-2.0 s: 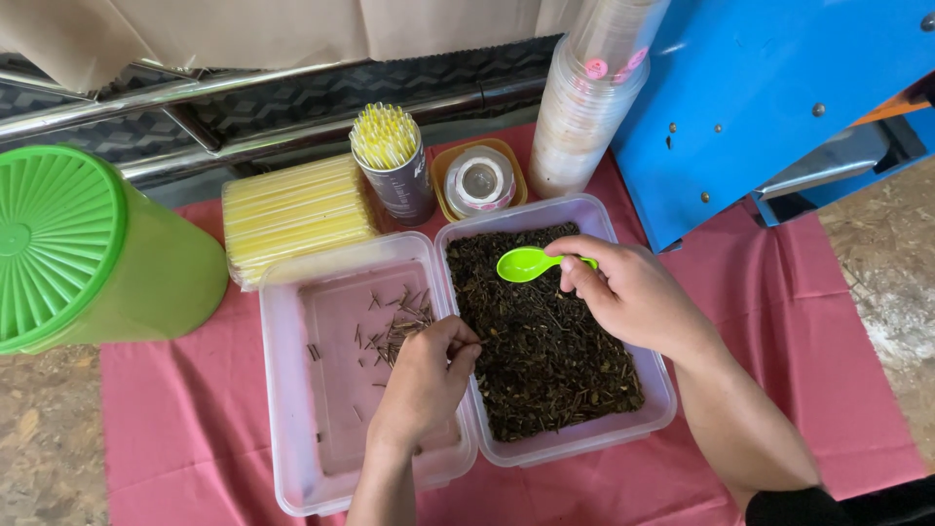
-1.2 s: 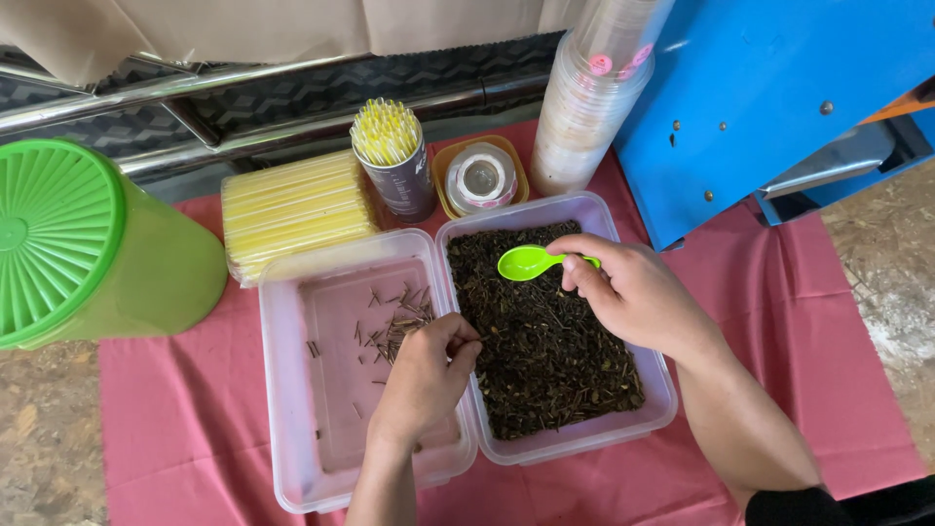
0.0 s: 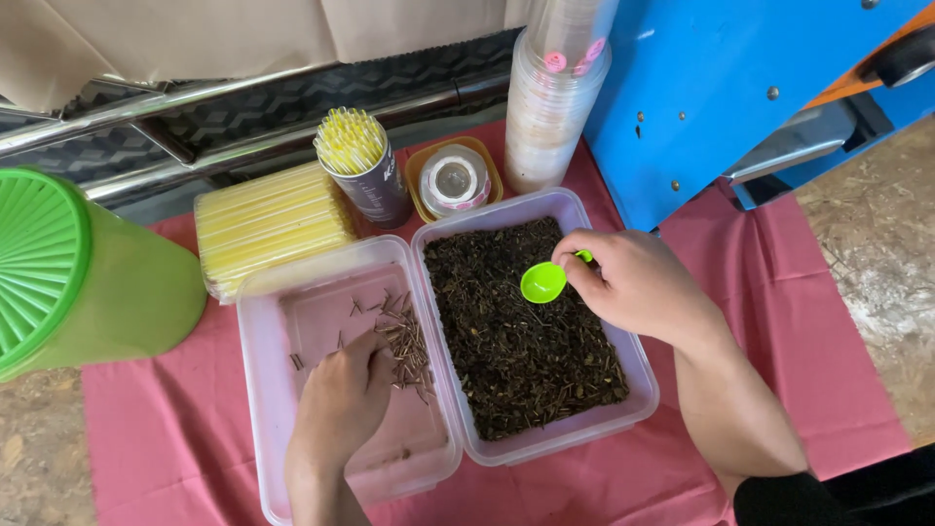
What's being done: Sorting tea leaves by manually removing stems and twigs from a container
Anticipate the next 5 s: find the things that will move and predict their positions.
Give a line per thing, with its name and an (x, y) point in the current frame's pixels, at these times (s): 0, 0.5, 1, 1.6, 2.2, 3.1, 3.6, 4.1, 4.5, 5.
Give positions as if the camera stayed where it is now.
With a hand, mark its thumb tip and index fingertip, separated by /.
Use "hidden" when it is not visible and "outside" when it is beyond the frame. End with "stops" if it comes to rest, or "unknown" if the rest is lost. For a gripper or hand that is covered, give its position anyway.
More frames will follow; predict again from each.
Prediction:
green plastic spoon: (551, 278) (563, 290) (555, 299) (549, 298) (546, 290) (527, 304) (532, 303) (527, 302) (501, 312) (487, 322)
thin brown tea stem: hidden hidden hidden hidden hidden hidden hidden (507, 323) (474, 330) (465, 339)
left hand: (382, 354)/(379, 371) (427, 358)/(417, 378) (460, 360)/(446, 368) (458, 358)/(446, 368) (458, 355)/(445, 367) (457, 356)/(446, 367) (458, 355)/(445, 367) (458, 356)/(448, 365) (465, 345)/(452, 361) (461, 350)/(442, 372)
right hand: (566, 260)/(557, 264) (576, 267)/(564, 278) (570, 273)/(559, 285) (558, 267)/(551, 284) (560, 259)/(550, 274) (538, 269)/(531, 287) (545, 272)/(533, 288) (541, 267)/(533, 287) (519, 284)/(508, 296) (507, 302)/(498, 312)

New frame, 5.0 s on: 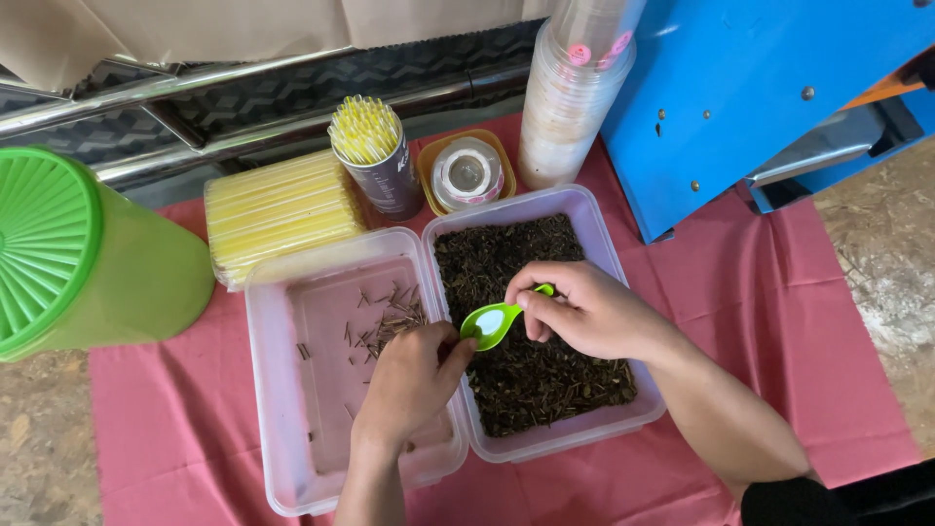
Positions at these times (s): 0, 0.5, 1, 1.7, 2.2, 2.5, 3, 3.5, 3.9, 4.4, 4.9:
green plastic spoon: (500, 319) (506, 305) (527, 264) (539, 273) (540, 251) (551, 251) (543, 256) (531, 263) (545, 252) (539, 266) (536, 281)
right hand: (520, 298)/(510, 308) (529, 284)/(518, 293) (555, 271)/(534, 252) (562, 265)/(549, 257) (567, 254)/(552, 239) (569, 249)/(557, 240) (555, 251)/(546, 247) (546, 257)/(534, 250) (562, 244)/(551, 239) (557, 258)/(544, 254) (546, 271)/(540, 276)

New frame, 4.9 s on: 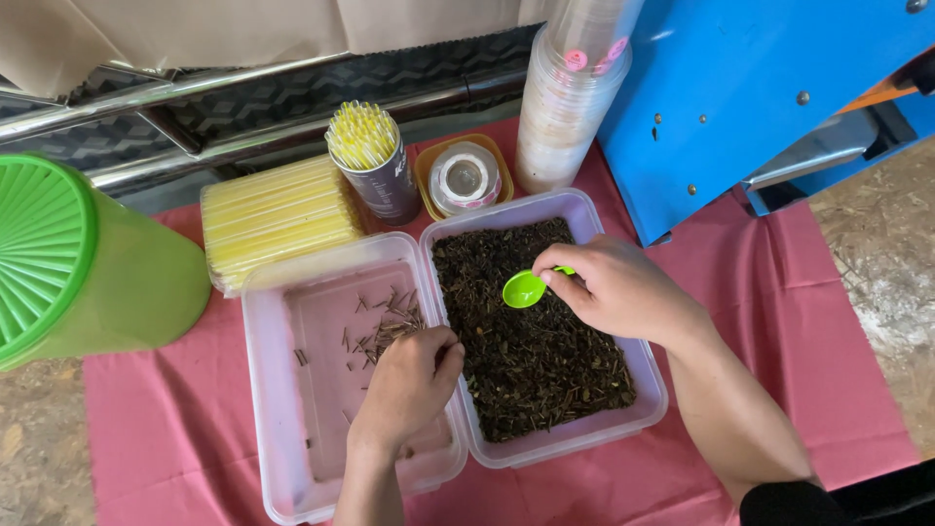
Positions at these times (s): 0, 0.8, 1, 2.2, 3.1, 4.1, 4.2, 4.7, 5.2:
left hand: (456, 350)/(445, 370) (455, 351)/(444, 371) (454, 351)/(444, 370) (455, 350)/(443, 372) (454, 350)/(448, 371) (455, 351)/(445, 371) (455, 351)/(445, 371) (455, 350)/(446, 369) (418, 359)/(410, 374)
right hand: (543, 275)/(537, 280) (546, 267)/(542, 282) (542, 271)/(539, 287) (548, 269)/(543, 284) (551, 260)/(546, 281) (554, 257)/(550, 274) (557, 258)/(550, 274) (550, 272)/(538, 278) (552, 271)/(542, 270)

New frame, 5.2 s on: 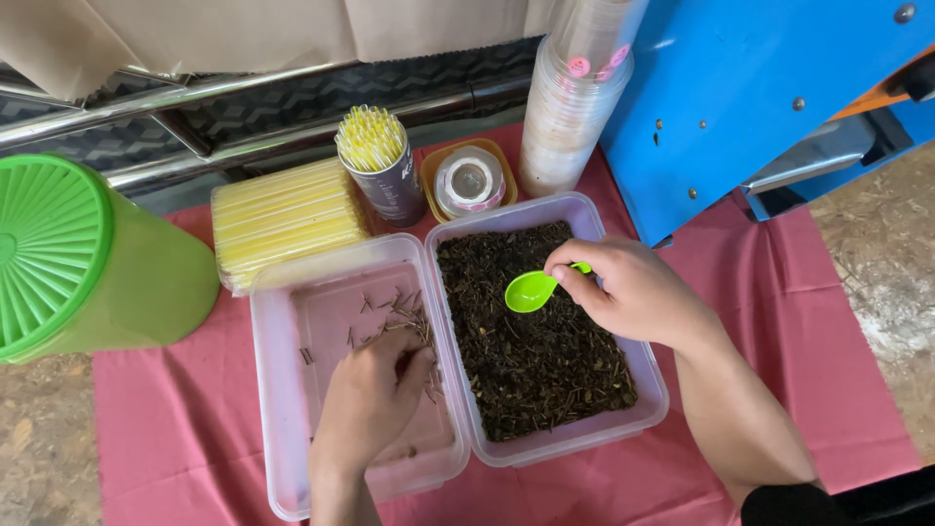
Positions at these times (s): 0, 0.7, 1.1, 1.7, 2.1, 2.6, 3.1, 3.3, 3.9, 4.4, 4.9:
green plastic spoon: (539, 286) (543, 307) (538, 308) (540, 304) (537, 302) (517, 327) (537, 278) (543, 272) (557, 272) (551, 277) (548, 280)
thin brown tea stem: hidden hidden hidden (517, 324) (513, 323) (485, 331) (457, 339) (445, 343) hidden hidden hidden
left hand: (422, 358)/(414, 373) (455, 357)/(439, 347) (450, 354)/(436, 364) (444, 363)/(444, 363) (455, 359)/(447, 362) (500, 354)/(468, 373) (462, 349)/(450, 370) (446, 351)/(446, 362) (431, 364)/(406, 391) (469, 376)/(448, 386) (470, 373)/(449, 383)
right hand: (556, 272)/(545, 272) (552, 282)/(545, 294) (548, 282)/(543, 297) (548, 271)/(546, 289) (550, 268)/(547, 287) (535, 301)/(525, 313) (558, 265)/(549, 267) (564, 260)/(555, 260) (573, 256)/(567, 259) (564, 258)/(556, 264) (562, 258)/(554, 266)

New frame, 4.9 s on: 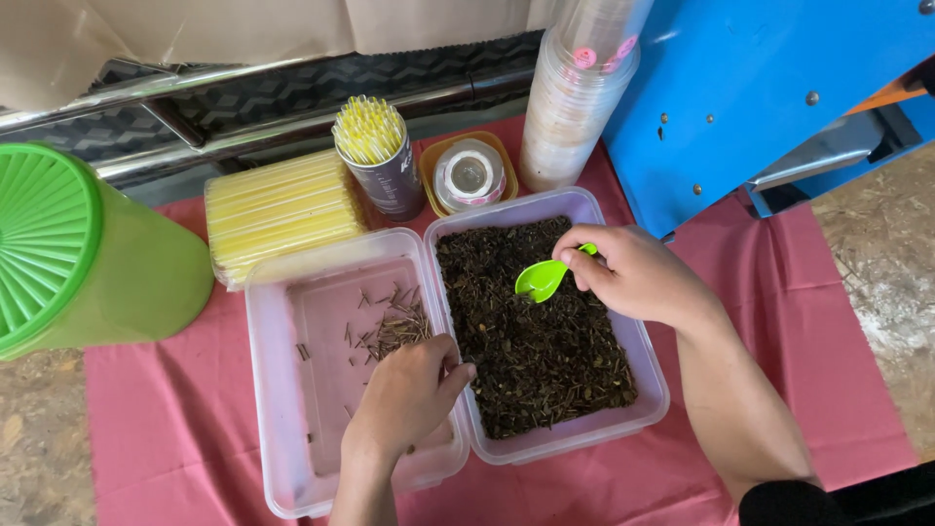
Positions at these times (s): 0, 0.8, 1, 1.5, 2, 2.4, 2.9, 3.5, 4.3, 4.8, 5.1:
green plastic spoon: (549, 276) (523, 305) (512, 322) (510, 325) (531, 291) (560, 264) (559, 283) (550, 295) (548, 296) (537, 307) (535, 300)
thin brown tea stem: (526, 295) (494, 331) (488, 347) hidden hidden hidden hidden hidden hidden hidden hidden
left hand: (470, 370)/(449, 380) (467, 348)/(451, 361) (474, 347)/(463, 360) (478, 349)/(462, 371) (469, 342)/(464, 359) (467, 351)/(467, 357) stops
right hand: (564, 254)/(555, 262) (544, 276)/(532, 287) (528, 294)/(520, 306) (526, 297)/(515, 310) (549, 270)/(537, 277) (575, 257)/(565, 251) (575, 262)/(567, 271) (560, 270)/(551, 281) (555, 274)/(547, 281) (542, 283)/(537, 291) (543, 270)/(540, 286)

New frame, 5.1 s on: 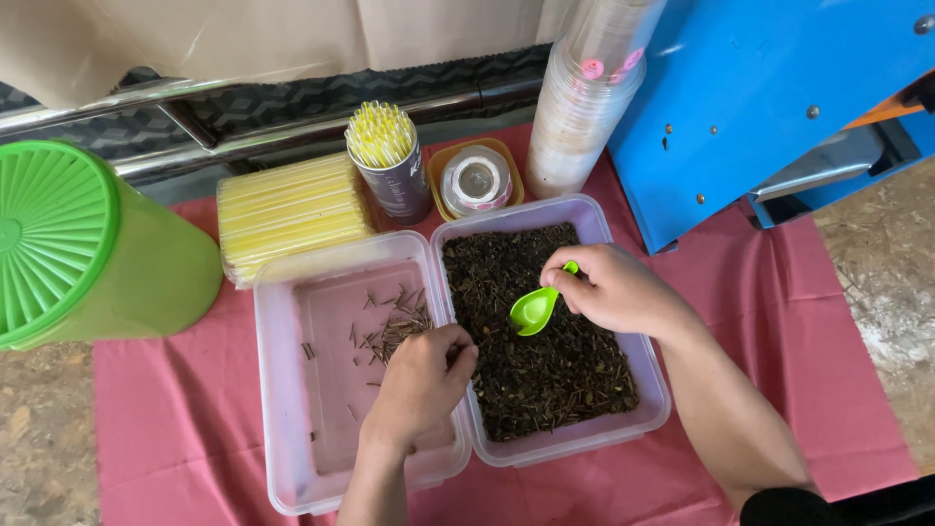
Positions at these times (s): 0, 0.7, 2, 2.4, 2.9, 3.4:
green plastic spoon: (539, 304) (541, 285) (513, 318) (525, 298) (543, 282) (542, 288)
thin brown tea stem: hidden (510, 306) hidden hidden (453, 334) (443, 328)
left hand: (469, 353)/(472, 361) (452, 357)/(449, 367) (489, 344)/(462, 362) (471, 341)/(458, 363) (438, 333)/(452, 324) (442, 335)/(445, 338)
right hand: (547, 275)/(545, 291) (560, 257)/(550, 274) (535, 288)/(524, 306) (551, 274)/(539, 287) (568, 267)/(553, 270) (565, 278)/(551, 276)

